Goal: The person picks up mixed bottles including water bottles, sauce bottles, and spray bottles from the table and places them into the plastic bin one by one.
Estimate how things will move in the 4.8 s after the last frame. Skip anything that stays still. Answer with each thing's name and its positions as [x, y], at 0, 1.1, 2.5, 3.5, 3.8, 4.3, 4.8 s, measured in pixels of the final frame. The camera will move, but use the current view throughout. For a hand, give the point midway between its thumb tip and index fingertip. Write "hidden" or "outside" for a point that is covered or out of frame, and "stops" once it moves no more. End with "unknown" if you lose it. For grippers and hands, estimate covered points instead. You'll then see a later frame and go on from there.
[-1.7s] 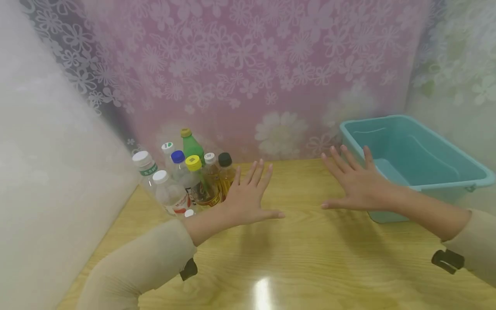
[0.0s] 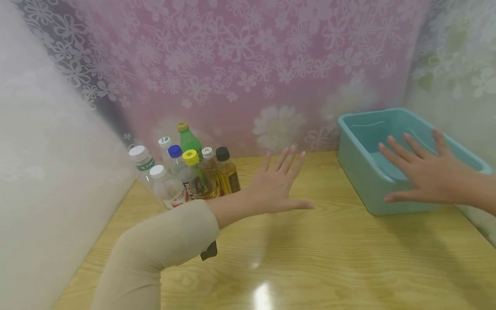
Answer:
teal plastic bin: [405, 158] [405, 158] [405, 158] [405, 158] [405, 158] [395, 158] [393, 159]
left hand: [314, 178] [350, 174] [396, 181] [406, 182] [402, 180] [394, 178] [386, 175]
right hand: [387, 173] [423, 172] [459, 169] [467, 169] [465, 169] [464, 172] [463, 177]

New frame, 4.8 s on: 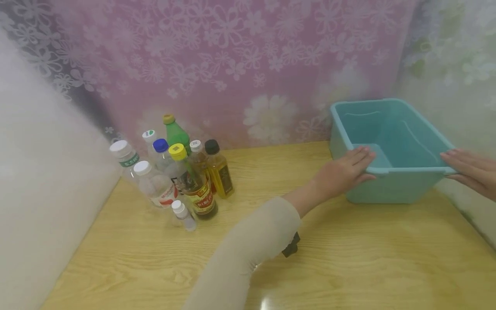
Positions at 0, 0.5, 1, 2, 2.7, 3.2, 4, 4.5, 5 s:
teal plastic bin: [387, 151] [381, 152] [376, 153] [366, 154] [356, 157] [349, 159] [334, 165] [323, 169] [317, 173]
left hand: [379, 166] [370, 166] [363, 167] [351, 170] [340, 172] [331, 176] [317, 185] [307, 196] [299, 201]
right hand: [452, 167] [445, 173] [444, 178] [429, 180] [414, 180] [407, 183] [393, 190] [380, 196] [377, 202]

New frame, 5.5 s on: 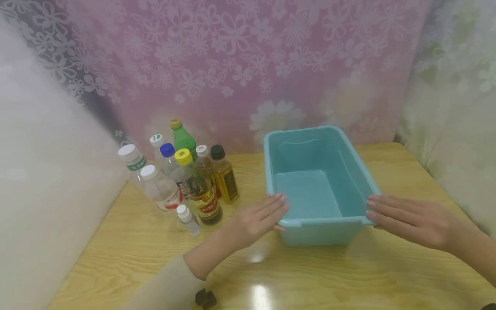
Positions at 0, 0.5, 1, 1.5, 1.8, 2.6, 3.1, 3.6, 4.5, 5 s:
teal plastic bin: [316, 186] [307, 192] [298, 195] [292, 198] [289, 199] stops
small clear bottle with white cap: [188, 220] [188, 220] [188, 220] [188, 220] [188, 220] [188, 220] [188, 220] [192, 222] [212, 226] [216, 210]
left hand: [291, 217] [282, 227] [272, 234] [266, 239] [254, 235] [198, 211] [191, 202] [197, 209] [220, 213] [226, 197]
right hand: [385, 220] [367, 232] [359, 236] [353, 238] [352, 239] stops

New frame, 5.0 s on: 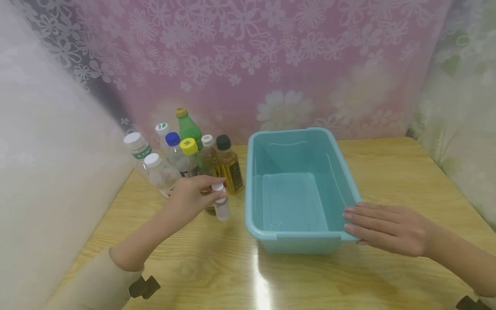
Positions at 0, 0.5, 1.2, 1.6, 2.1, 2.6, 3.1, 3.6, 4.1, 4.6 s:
small clear bottle with white cap: [221, 202] [223, 189] [234, 158] [246, 144] [275, 135] [310, 136] [314, 149] [312, 163] [310, 172] [310, 174]
left hand: [231, 189] [236, 176] [245, 145] [256, 128] [288, 119] [322, 118] [327, 130] [326, 144] [326, 156] [325, 156]
right hand: [358, 235] [357, 235] [358, 235] [361, 237] [363, 246] stops

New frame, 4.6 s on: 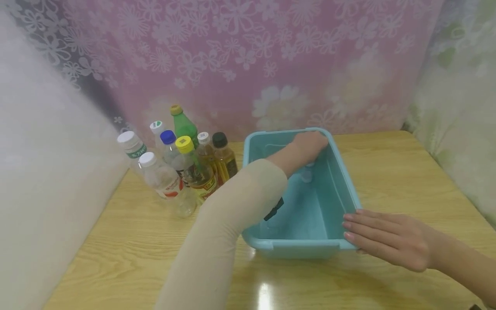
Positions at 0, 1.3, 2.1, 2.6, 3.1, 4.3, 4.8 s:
left hand: [322, 151] [312, 113] [277, 97] [234, 93] [197, 110] [192, 135] [196, 140]

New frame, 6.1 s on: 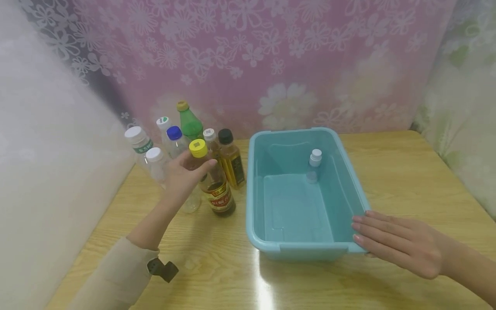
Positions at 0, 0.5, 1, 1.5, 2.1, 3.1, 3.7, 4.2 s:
vinegar bottle with yellow cap: [212, 179] [212, 179] [212, 179] [208, 173] [207, 163] hidden hidden [286, 104]
left hand: [217, 157] [217, 153] [216, 152] [209, 141] [206, 125] unknown

